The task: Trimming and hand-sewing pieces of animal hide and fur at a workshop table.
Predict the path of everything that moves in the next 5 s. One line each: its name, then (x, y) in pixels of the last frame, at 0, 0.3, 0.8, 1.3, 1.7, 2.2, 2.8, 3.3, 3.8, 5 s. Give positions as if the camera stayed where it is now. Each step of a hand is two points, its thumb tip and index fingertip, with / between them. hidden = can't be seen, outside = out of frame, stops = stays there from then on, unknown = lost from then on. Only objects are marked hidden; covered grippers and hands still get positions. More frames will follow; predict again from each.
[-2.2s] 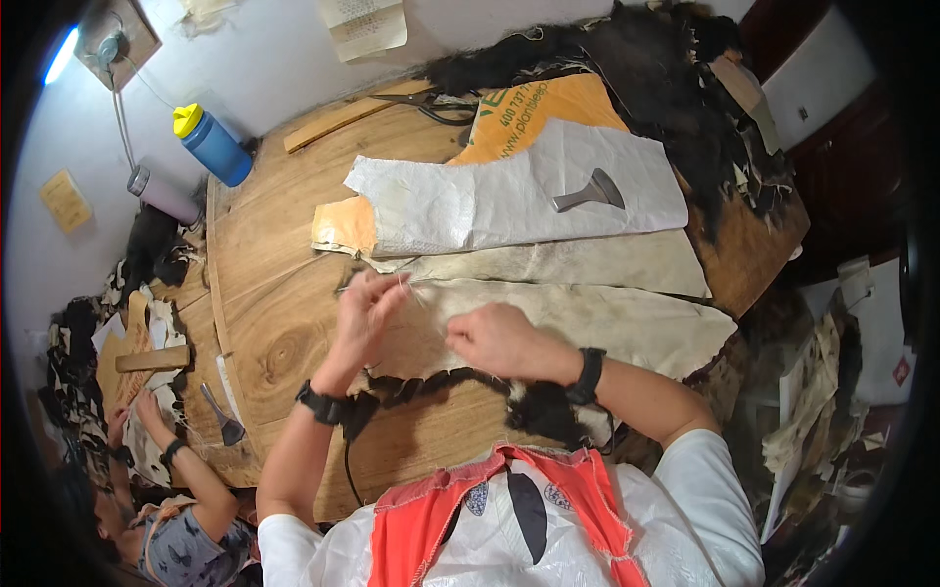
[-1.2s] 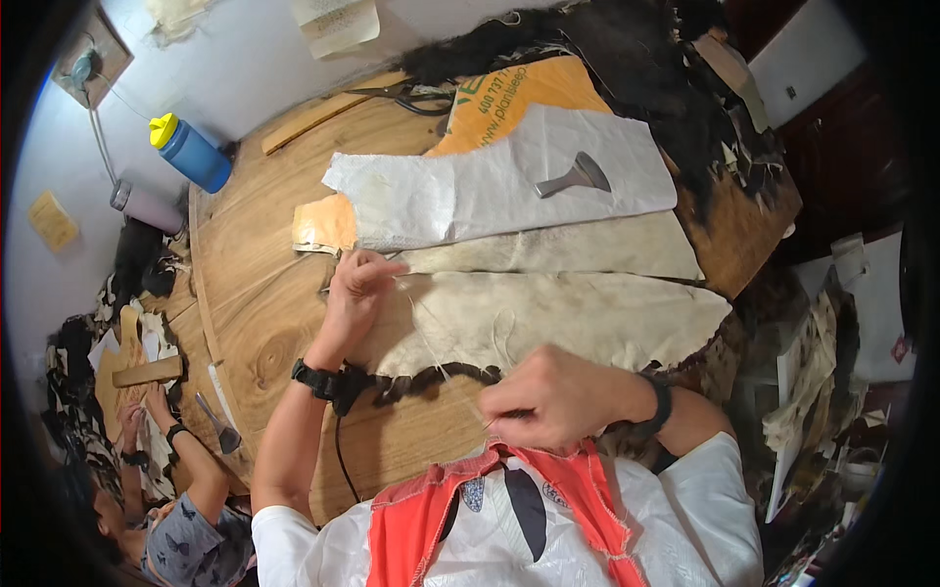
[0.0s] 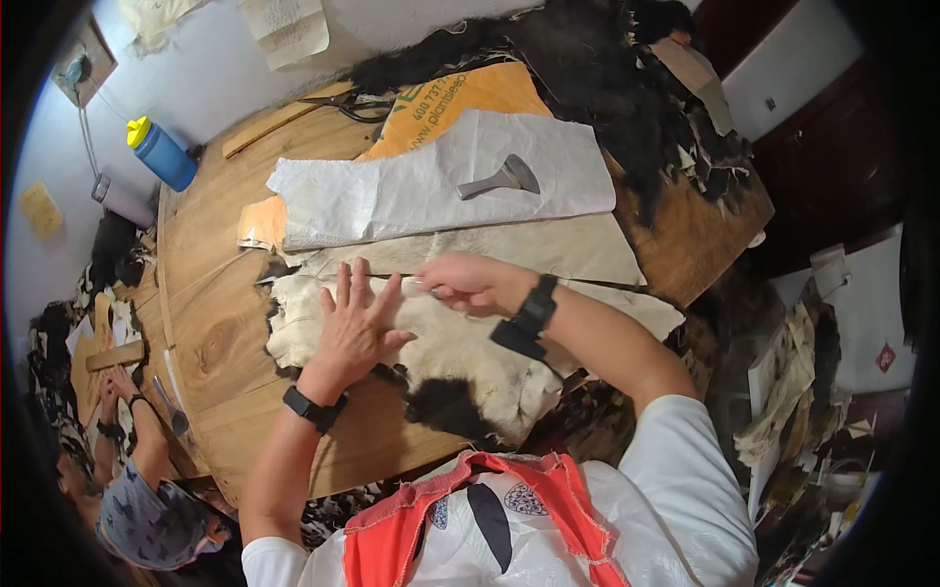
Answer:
cream hide piece with ragged black fur edge: (455, 340) (455, 340) (455, 340) (475, 326) (480, 321) (489, 318) (492, 314) (497, 314) (494, 318) (503, 320)
long straight-edged cream hide panel: (492, 247) (492, 247) (492, 247) (492, 247) (504, 246) (499, 245) (501, 243) (507, 242) (502, 246) (513, 242)
needle with white thread: (417, 283) (610, 288) (645, 294) (784, 173) (654, 232) (664, 231) (664, 230) (668, 231) (659, 263) (648, 282)
left hand: (403, 338)/(390, 274) (394, 326)/(376, 274) (564, 337)/(549, 292) (551, 290)/(556, 269) (554, 287)/(557, 277) (556, 286)/(557, 279) (555, 284)/(557, 277) stops
right hand: (422, 289)/(417, 287) (607, 293)/(623, 298) (655, 287)/(652, 283) (740, 168)/(733, 162) (572, 287)/(573, 270) (578, 264)/(575, 257) (576, 275)/(575, 252) (578, 277)/(579, 274) (718, 231)/(715, 234) (569, 295)/(576, 292)

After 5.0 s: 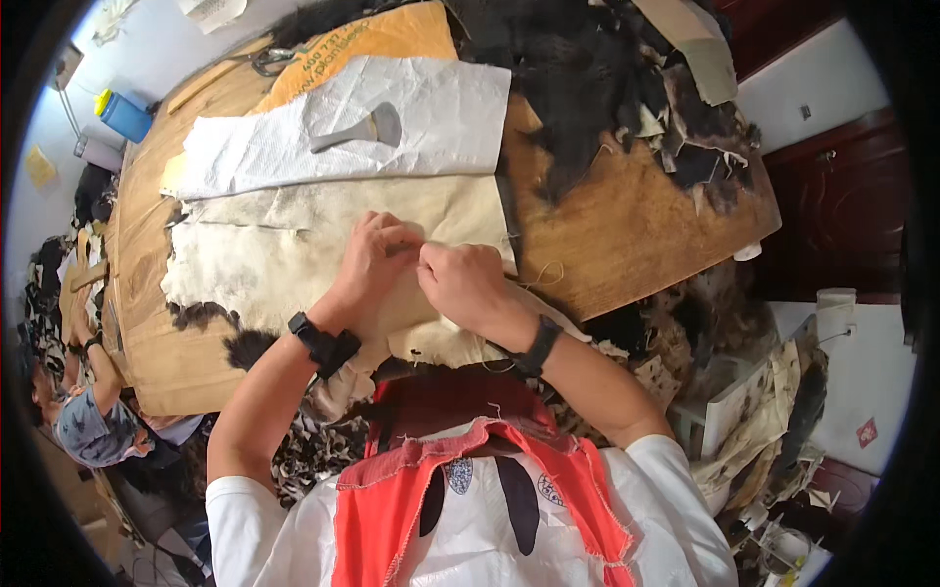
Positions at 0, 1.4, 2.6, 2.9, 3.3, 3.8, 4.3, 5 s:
long straight-edged cream hide panel: (374, 203) (351, 205) stops
needle with white thread: (536, 274) (426, 305) (432, 307) (548, 307) (643, 306) hidden hidden hidden
left hand: (415, 252)/(419, 240) (408, 258)/(414, 253) (408, 243)/(408, 240) (398, 254)/(407, 260) (365, 247)/(382, 232) (354, 306)/(331, 259) (375, 285)/(331, 243) (238, 255)/(212, 222)
right hand: (415, 271)/(432, 269) (426, 320)/(434, 321) (450, 343)/(461, 344) (485, 327)/(494, 328) (676, 280)/(676, 276) (740, 248)/(738, 240) (759, 231)/(769, 221) (355, 145)/(340, 135)

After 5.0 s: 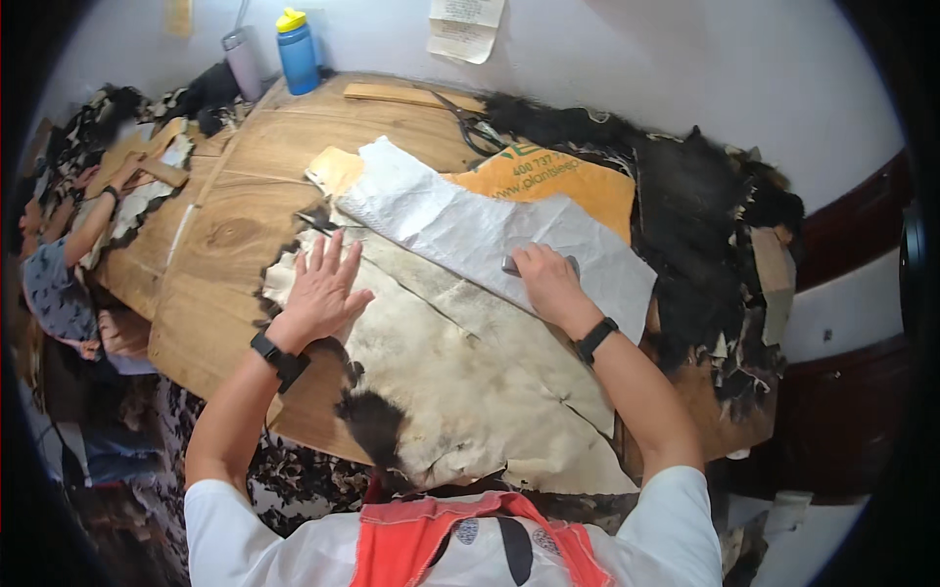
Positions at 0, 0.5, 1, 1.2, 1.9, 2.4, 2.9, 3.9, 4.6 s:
grey fan-shaped metal knife: (540, 266) (600, 232) (611, 246) (574, 409) (368, 227) (350, 228) (352, 219) (317, 253) (411, 346)
orange and white vest pattern template: (507, 220) (508, 223) (510, 224) (493, 245) (458, 290) stops
small black and white fur scrap: hidden hidden hidden hidden hidden hidden (308, 197) (290, 181) (290, 181)
left hand: (367, 296)/(353, 244) (358, 324)/(335, 274) (316, 290)/(288, 265) (243, 235)/(215, 216) (322, 241)/(326, 232) (345, 246)/(341, 242) (326, 216)/(323, 213) (327, 220)/(325, 219) (283, 336)/(320, 299)
right hand: (531, 273)/(522, 255) (590, 246)/(597, 225) (605, 261)/(615, 253) (587, 401)/(584, 385) (404, 215)/(386, 210) (359, 231)/(363, 233) (356, 219)/(361, 223) (325, 255)/(330, 260) (432, 324)/(416, 311)

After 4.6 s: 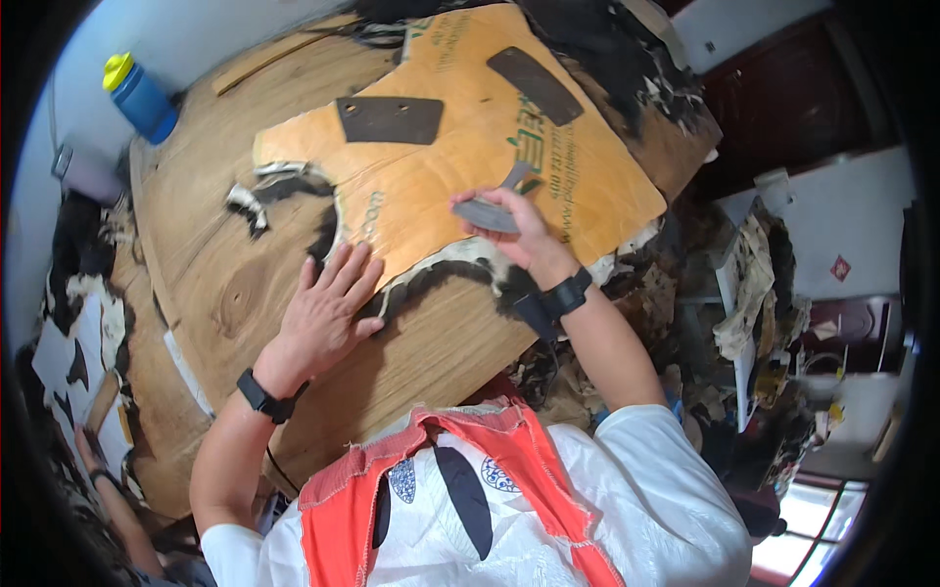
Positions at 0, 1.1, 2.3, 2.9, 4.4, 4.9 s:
grey fan-shaped metal knife: (495, 208) (586, 97) (508, 58) (632, 167) (588, 184) (587, 190)
orange and white vest pattern template: (455, 158) (477, 154) (430, 159) (443, 144) stops
cream hide piece with ragged black fur edge: (477, 261) (511, 261) (453, 298) (464, 282) stops
dark metal plate with two holes: (389, 120) (380, 126) (307, 131) (337, 121) stops
dark rounded metal plate: (535, 85) (516, 92) (458, 77) (470, 75) stops
left hand: (373, 328)/(372, 262) (279, 180)/(269, 219) (233, 206)/(205, 231) (598, 218)/(581, 178) (596, 179)/(592, 178) (603, 191)/(598, 192)
right hand: (475, 190)/(451, 194) (584, 108)/(588, 113) (501, 73)/(506, 68) (639, 174)/(641, 172) (588, 175)/(588, 173) (608, 161)/(609, 159)

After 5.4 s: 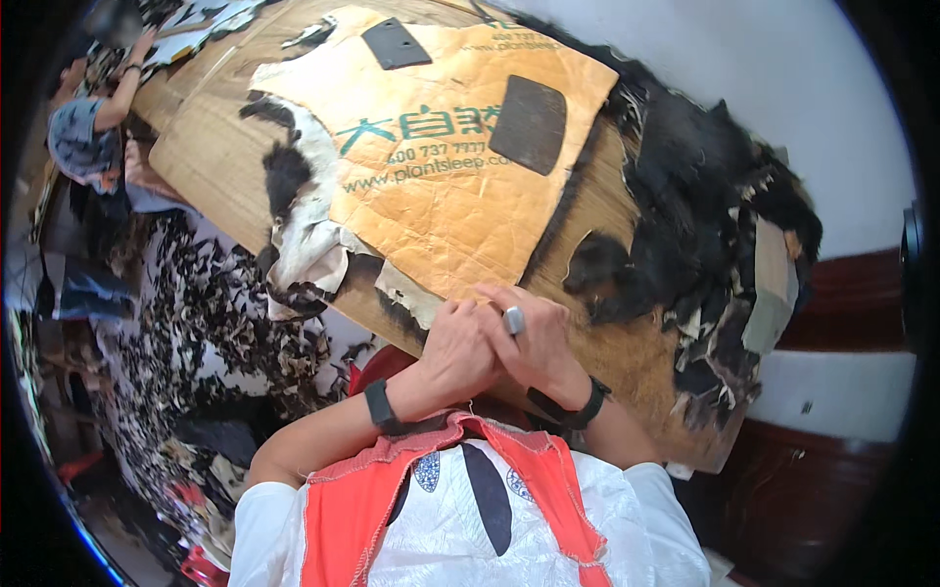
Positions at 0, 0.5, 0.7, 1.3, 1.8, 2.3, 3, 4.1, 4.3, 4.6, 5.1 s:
grey fan-shaped metal knife: (511, 321) (475, 253) (481, 276) (497, 303) (435, 266) (400, 233) (377, 199) (348, 198) (357, 204) (427, 136) (371, 198)
cream hide piece with ragged black fur edge: (311, 183) (311, 183) (311, 183) (311, 183) (311, 183) (311, 183) (307, 201) (305, 211) (307, 200) (316, 192) (321, 177)
narrow cream hide strip with black fur: (407, 298) (407, 298) (403, 298) (408, 296) (417, 314) (462, 335) stops
left hand: (507, 349)/(498, 330) (381, 283)/(370, 286) (448, 331)/(440, 315) (461, 331)/(461, 328) (438, 334)/(437, 334) (465, 372)/(462, 371) (354, 281)/(352, 272) (338, 259)/(334, 253) (256, 215)/(263, 217) (305, 204)/(294, 188) (323, 253)/(322, 218)
right hand: (473, 328)/(488, 288) (463, 240)/(450, 250) (461, 282)/(448, 278) (467, 315)/(461, 307) (416, 281)/(409, 273) (386, 250)/(382, 245) (362, 203)/(350, 209) (330, 217)/(327, 212) (343, 215)/(341, 216) (410, 124)/(395, 133) (357, 187)/(359, 181)

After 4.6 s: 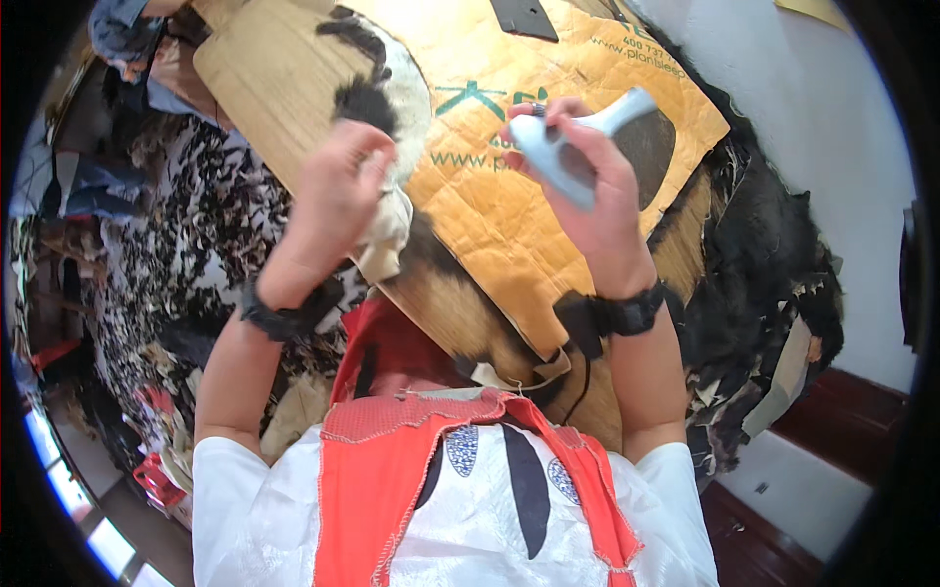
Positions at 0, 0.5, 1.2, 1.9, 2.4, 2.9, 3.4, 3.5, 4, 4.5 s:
grey fan-shaped metal knife: (571, 144) (460, 177) (460, 155) (500, 93) (465, 79) (460, 108) (489, 65) (490, 63) (490, 62) (478, 38)
orange and white vest pattern template: (529, 114) (529, 114) (529, 114) (529, 114) (529, 114) (529, 114) (529, 114) (536, 90) (534, 92) (531, 77)
cream hide piece with ragged black fur edge: (394, 147) (398, 123) (393, 103) (389, 96) (395, 97) (387, 94) (384, 75) stops
left hand: (381, 162)/(371, 138) (383, 220)/(393, 180) (382, 174)/(383, 166) (399, 129)/(414, 97) (416, 134)/(415, 112) (402, 110)/(410, 103) (343, 1)/(340, 4) (364, 0)/outside (372, 15)/(354, 5) outside/(365, 8)
right hand: (554, 121)/(533, 124) (447, 158)/(448, 150) (437, 152)/(439, 137) (484, 79)/(463, 79) (444, 73)/(437, 73) (435, 104)/(432, 93) (467, 66)/(449, 65) (468, 63)/(450, 62) (468, 60)/(450, 64) (461, 30)/(439, 35)

